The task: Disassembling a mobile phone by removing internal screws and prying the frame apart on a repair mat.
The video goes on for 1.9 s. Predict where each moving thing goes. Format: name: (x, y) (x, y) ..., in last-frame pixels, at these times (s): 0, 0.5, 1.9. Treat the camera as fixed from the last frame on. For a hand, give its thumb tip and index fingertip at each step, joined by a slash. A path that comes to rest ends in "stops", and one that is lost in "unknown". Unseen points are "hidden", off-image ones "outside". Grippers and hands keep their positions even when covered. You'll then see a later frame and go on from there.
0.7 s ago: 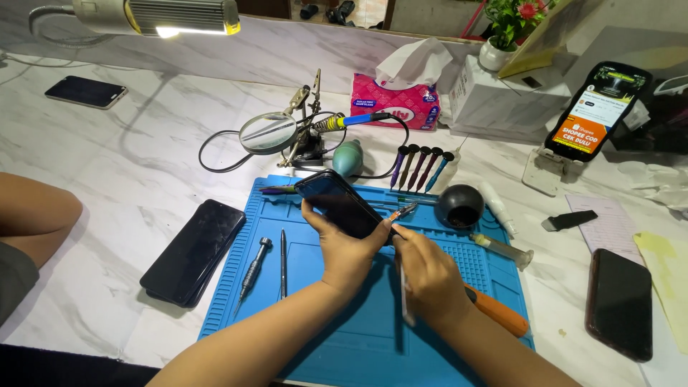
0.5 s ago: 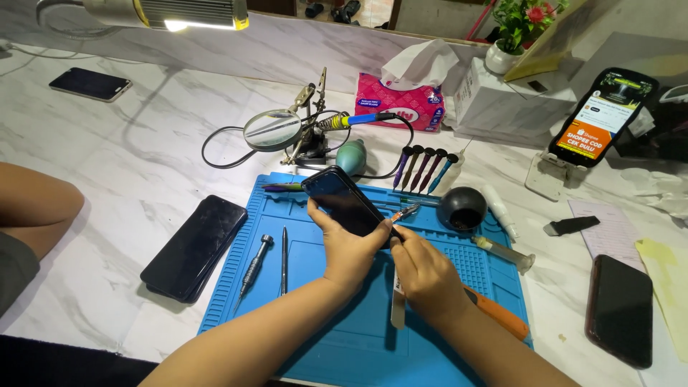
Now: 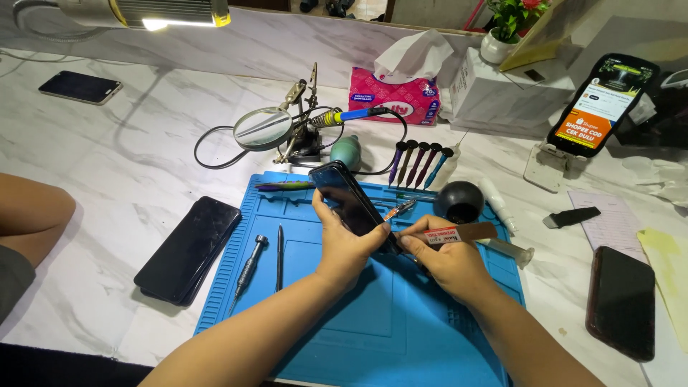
metal tweezers with red and white label: (449, 234) (452, 253) (456, 249)
left hand: (389, 226)/(325, 187) (368, 208)/(331, 187) (344, 218)/(361, 197)
right hand: (403, 241)/(401, 239) (399, 241)/(394, 233) (413, 227)/(410, 228)

